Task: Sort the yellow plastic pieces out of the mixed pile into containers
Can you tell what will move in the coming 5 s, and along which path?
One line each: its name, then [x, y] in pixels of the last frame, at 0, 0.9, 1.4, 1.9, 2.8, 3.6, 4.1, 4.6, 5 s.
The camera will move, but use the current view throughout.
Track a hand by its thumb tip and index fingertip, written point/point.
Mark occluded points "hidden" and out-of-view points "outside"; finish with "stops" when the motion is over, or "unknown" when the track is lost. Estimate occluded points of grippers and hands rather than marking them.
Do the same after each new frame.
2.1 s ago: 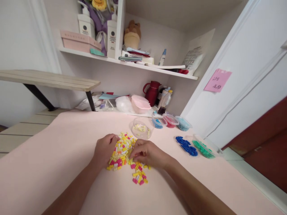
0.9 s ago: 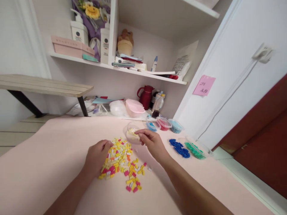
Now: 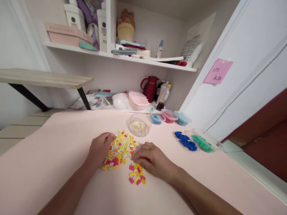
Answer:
pale yellow plastic piece: hidden [137, 159] [155, 132] hidden hidden hidden hidden hidden hidden
right hand: [137, 160]/[133, 163] [138, 162]/[139, 161] [155, 133]/[156, 133] [151, 117]/[148, 115] [137, 150]/[127, 147] [138, 152]/[128, 152] [136, 151]/[129, 151] [131, 156]/[129, 156] [134, 151]/[131, 151]

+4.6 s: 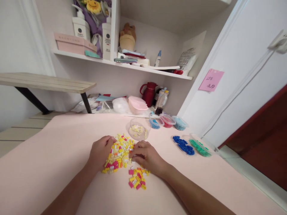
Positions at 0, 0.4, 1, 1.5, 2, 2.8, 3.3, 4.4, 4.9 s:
pale yellow plastic piece: [130, 159] [132, 155] [155, 122] hidden hidden hidden hidden hidden hidden
pale yellow plastic piece: hidden hidden hidden hidden hidden [130, 162] [135, 157] hidden hidden
right hand: [132, 159]/[130, 159] [134, 154]/[131, 155] [156, 124]/[154, 123] [154, 126]/[151, 124] [136, 158]/[132, 158] [131, 162]/[130, 163] [135, 156]/[133, 157] [151, 124]/[149, 121] [143, 154]/[138, 155]

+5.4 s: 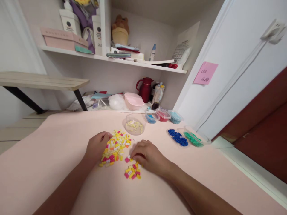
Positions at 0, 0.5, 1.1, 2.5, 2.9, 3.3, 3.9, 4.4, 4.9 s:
right hand: [134, 159]/[130, 161] [133, 165]/[127, 169] [136, 163]/[134, 166] [132, 148]/[125, 146] [131, 156]/[119, 159] [134, 149]/[126, 150] [131, 158]/[128, 152] [132, 153]/[128, 152] [147, 121]/[145, 114]

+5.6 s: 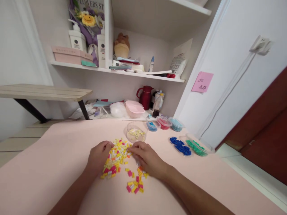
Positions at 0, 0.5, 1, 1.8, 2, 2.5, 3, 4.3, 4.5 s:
pale yellow plastic piece: hidden hidden hidden hidden hidden hidden hidden [136, 152] [145, 135]
right hand: [136, 156]/[127, 152] [139, 151]/[130, 148] [143, 148]/[137, 152] [137, 155]/[129, 155] [137, 154]/[129, 149] [139, 150]/[133, 148] [139, 152]/[132, 150] [139, 151]/[136, 151] [146, 136]/[142, 135]

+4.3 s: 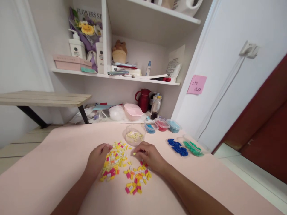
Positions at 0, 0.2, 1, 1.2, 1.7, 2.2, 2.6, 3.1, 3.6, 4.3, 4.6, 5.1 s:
pale yellow plastic piece: [135, 154] [142, 138] hidden hidden hidden hidden hidden hidden hidden hidden hidden hidden
pale yellow plastic piece: hidden hidden hidden [130, 162] [138, 143] hidden hidden hidden hidden hidden hidden hidden
pale yellow plastic piece: hidden hidden hidden hidden hidden hidden hidden hidden hidden [135, 160] [136, 149] hidden
right hand: [137, 153]/[134, 154] [143, 139]/[140, 138] [133, 163]/[129, 159] [132, 165]/[129, 162] [139, 144]/[138, 145] [149, 137]/[146, 133] [133, 164]/[125, 161] [133, 164]/[124, 165] [136, 160]/[129, 162] [139, 159]/[134, 160] [140, 150]/[137, 150] [145, 130]/[141, 126]

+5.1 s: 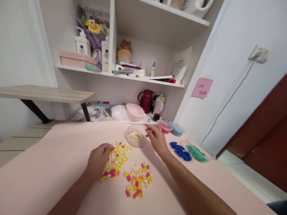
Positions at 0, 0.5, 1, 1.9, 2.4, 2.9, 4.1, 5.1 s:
pale yellow plastic piece: hidden hidden hidden [127, 168] [140, 128] hidden hidden hidden
right hand: [148, 131]/[144, 127] [131, 162]/[122, 159] [131, 159]/[126, 159] [128, 169]/[126, 169] [142, 129]/[140, 128] [130, 164]/[120, 161] [131, 166]/[121, 158] [137, 163]/[137, 168]

